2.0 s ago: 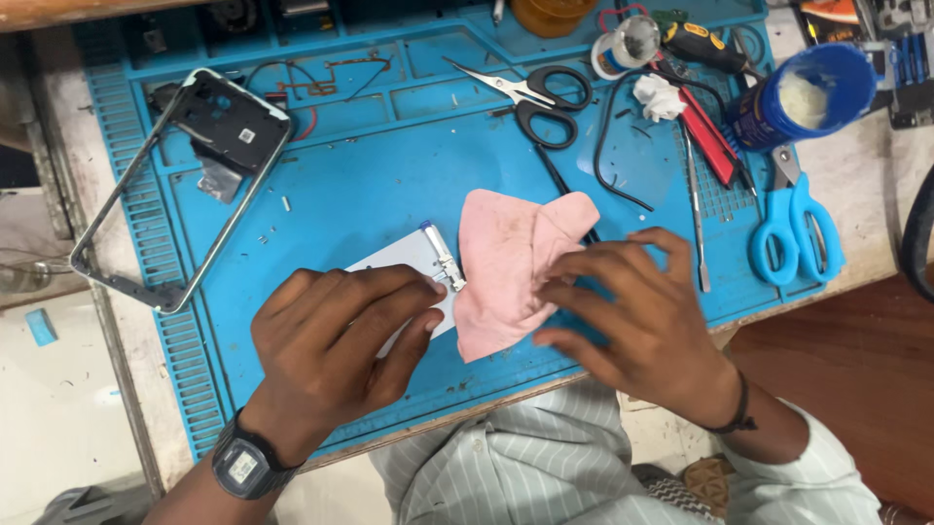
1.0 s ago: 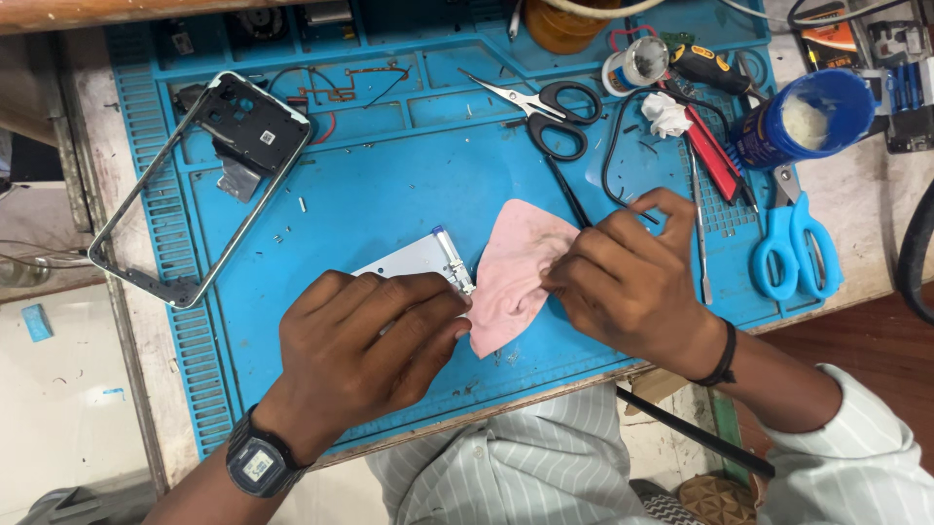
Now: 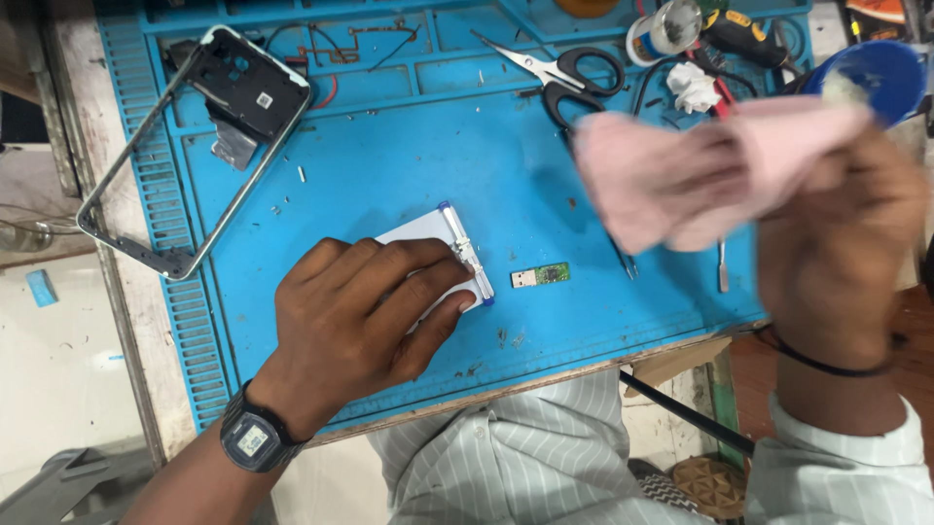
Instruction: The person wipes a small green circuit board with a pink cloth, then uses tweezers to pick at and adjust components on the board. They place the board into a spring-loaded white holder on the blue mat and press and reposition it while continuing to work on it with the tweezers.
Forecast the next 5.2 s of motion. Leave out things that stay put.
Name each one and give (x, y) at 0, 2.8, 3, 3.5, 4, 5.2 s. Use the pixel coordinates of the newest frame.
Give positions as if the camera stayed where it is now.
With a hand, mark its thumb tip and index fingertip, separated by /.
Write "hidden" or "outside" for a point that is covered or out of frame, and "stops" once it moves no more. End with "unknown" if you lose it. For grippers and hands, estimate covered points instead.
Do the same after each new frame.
pink cloth: (708, 171) hidden (842, 144) (859, 157) (873, 236) (561, 242)
white spring-loaded board holder: (426, 248) (414, 270) (411, 274) (459, 265) (429, 283) (375, 273)
left hand: (462, 290)/(458, 276) (294, 327)/(262, 321) (391, 321)/(365, 299) (475, 303)/(475, 241) (502, 309)/(499, 252) (506, 310)/(496, 263)
right hand: (734, 190)/(724, 164) (836, 169)/(833, 143) (854, 178)/(850, 155) (890, 178)/(915, 179) (792, 260)/(816, 241) (573, 290)/(551, 270)

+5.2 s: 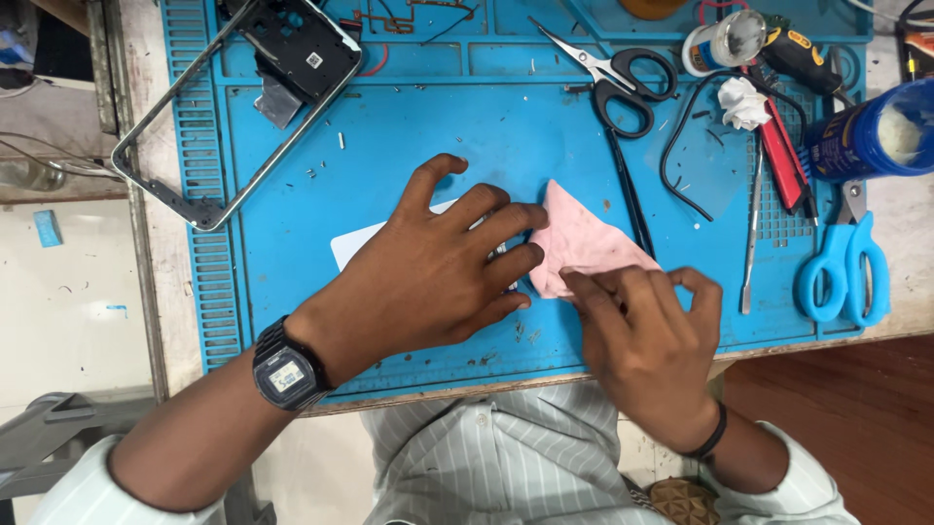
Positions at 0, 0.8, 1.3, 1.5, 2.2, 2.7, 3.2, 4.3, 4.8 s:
pink cloth: (584, 245) (614, 251) (602, 262) (602, 273) (616, 250) (673, 256) (649, 253) (638, 246) (639, 244)
small green USB circuit board: hidden (564, 295) (557, 310) (554, 311) (564, 276) (562, 279) (553, 278) (556, 283) (549, 285)
white spring-loaded board holder: (382, 251) (382, 251) (382, 251) (382, 251) (382, 251) (382, 251) (382, 251) (385, 215) (381, 216)
left hand: (522, 305)/(518, 256) (530, 340)/(534, 305) (519, 374)/(523, 320) (521, 366)/(523, 321) (540, 323)/(540, 282) (533, 295)/(541, 272) (503, 325)/(528, 230) (525, 301)/(511, 277) (529, 310)/(503, 276)
right hand: (589, 294)/(571, 271) (605, 301)/(609, 279) (591, 316)/(584, 303) (577, 318)/(583, 310) (620, 257)/(635, 251) (692, 260)/(713, 262) (665, 261)/(686, 268) (641, 264)/(660, 270) (643, 265)/(661, 270)

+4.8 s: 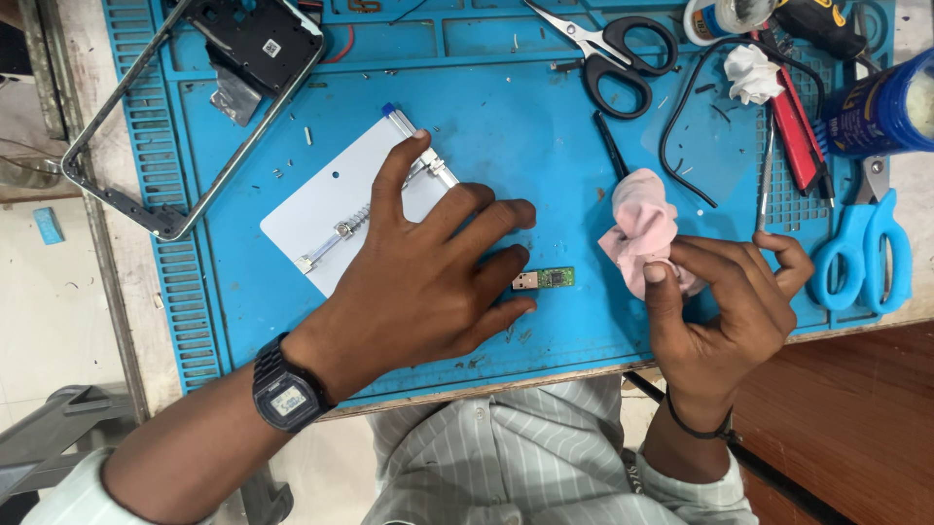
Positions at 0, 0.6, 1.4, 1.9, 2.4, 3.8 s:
pink cloth: (639, 230) (639, 230) (568, 236) (557, 218) (563, 196) (579, 246)
left hand: (523, 304)/(495, 269) (520, 298)/(486, 282) (511, 300)/(505, 245) (519, 283)/(520, 230) (512, 252)/(519, 232) (558, 287)/(549, 254)
right hand: (644, 253)/(663, 257) (644, 253)/(664, 256) (553, 308)/(559, 282) (521, 308)/(531, 250) (543, 247)/(548, 228) (589, 229)/(592, 225)

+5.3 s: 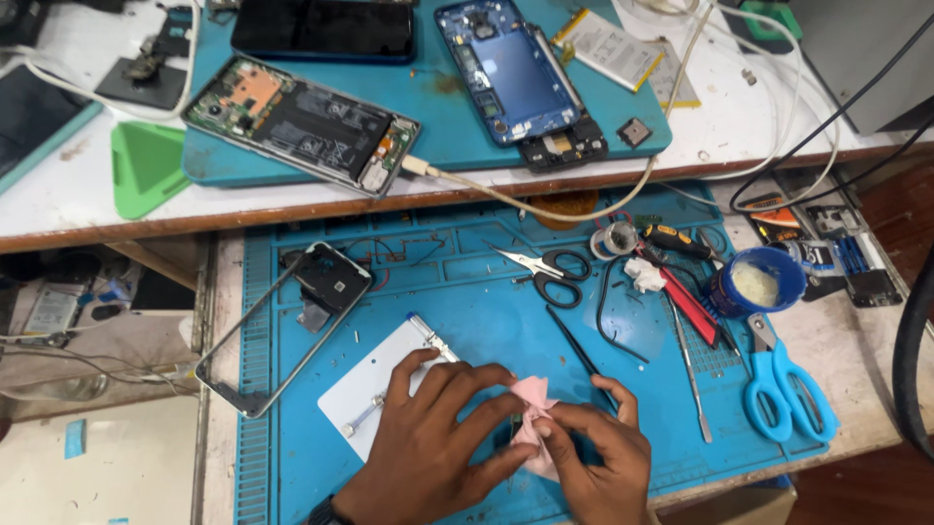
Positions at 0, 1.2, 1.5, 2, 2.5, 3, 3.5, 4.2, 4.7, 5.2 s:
pink cloth: (534, 419) (523, 436) (586, 406) (801, 380) (774, 322) (758, 341) stops
small green USB circuit board: hidden (492, 420) (541, 384) (541, 384) (541, 384) (544, 390) (519, 407) (527, 440) (533, 438) (548, 421)
left hand: (530, 452)/(514, 403) (506, 458)/(468, 400) (501, 452)/(468, 425) (494, 422)/(494, 405) (506, 418)/(499, 412) (517, 432)/(505, 415) (529, 439)/(515, 397) (548, 483)/(530, 400) (549, 472)/(525, 387) (528, 438)/(509, 403)
right hand: (539, 422)/(549, 414) (533, 424)/(544, 416) (623, 411)/(637, 400) (811, 423)/(827, 411) (745, 369)/(752, 350) (571, 402)/(553, 375) (540, 421)/(544, 390) (526, 461)/(527, 421) (526, 459)/(520, 416) (541, 454)/(530, 409)

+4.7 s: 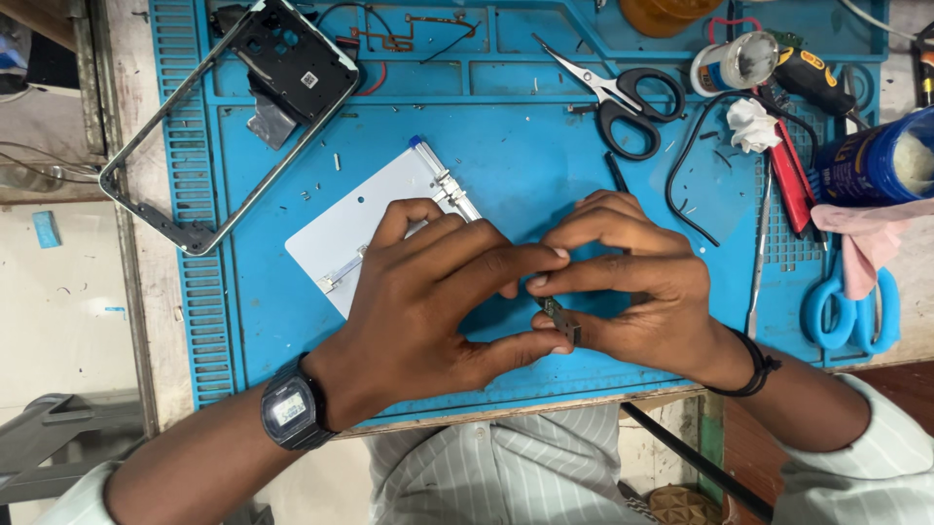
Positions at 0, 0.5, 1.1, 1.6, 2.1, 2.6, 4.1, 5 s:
small green USB circuit board: (559, 319) (581, 302) (575, 289) (577, 294) (525, 285) (521, 284) (533, 277) (527, 282)
left hand: (566, 353)/(559, 257) (548, 313)/(533, 272) (543, 301)/(514, 288) (543, 301)/(517, 290) (521, 301)/(514, 263) (485, 262)/(525, 250) (515, 266)/(529, 256) (505, 305)/(492, 278)
right hand: (536, 330)/(539, 285) (553, 327)/(553, 279) (594, 318)/(597, 270) (596, 324)/(598, 271) (744, 217)/(689, 219) (621, 230)/(619, 196) (564, 273)/(570, 246) (540, 299)/(545, 277)

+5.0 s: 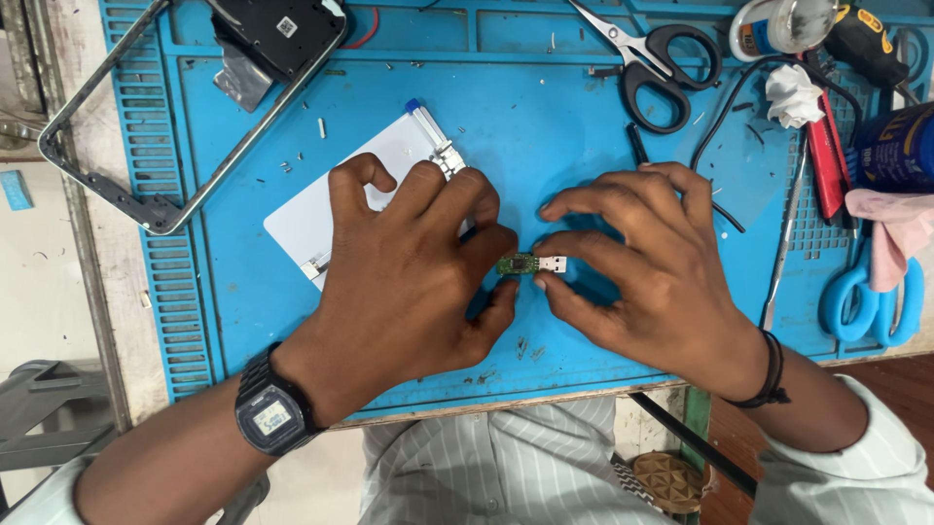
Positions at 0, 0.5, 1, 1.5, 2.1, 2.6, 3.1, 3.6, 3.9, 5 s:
small green USB circuit board: (531, 264) (539, 278) (543, 289) (546, 290) (551, 280) (555, 289) (557, 291) (559, 290) (556, 283) (576, 308)
left hand: (508, 288)/(494, 259) (517, 292)/(496, 269) (527, 289)/(507, 274) (547, 302)/(526, 243) (522, 290)/(512, 266) (535, 294)/(531, 265) (536, 295)/(532, 263) (535, 293)/(532, 263) (529, 297)/(519, 268) (550, 317)/(551, 305)
right hand: (544, 281)/(550, 259) (545, 295)/(558, 266) (547, 305)/(555, 274) (549, 305)/(557, 273) (547, 294)/(565, 269) (542, 300)/(568, 275) (545, 299)/(571, 277) (549, 298)/(574, 273) (556, 296)/(575, 269) (553, 327)/(566, 276)

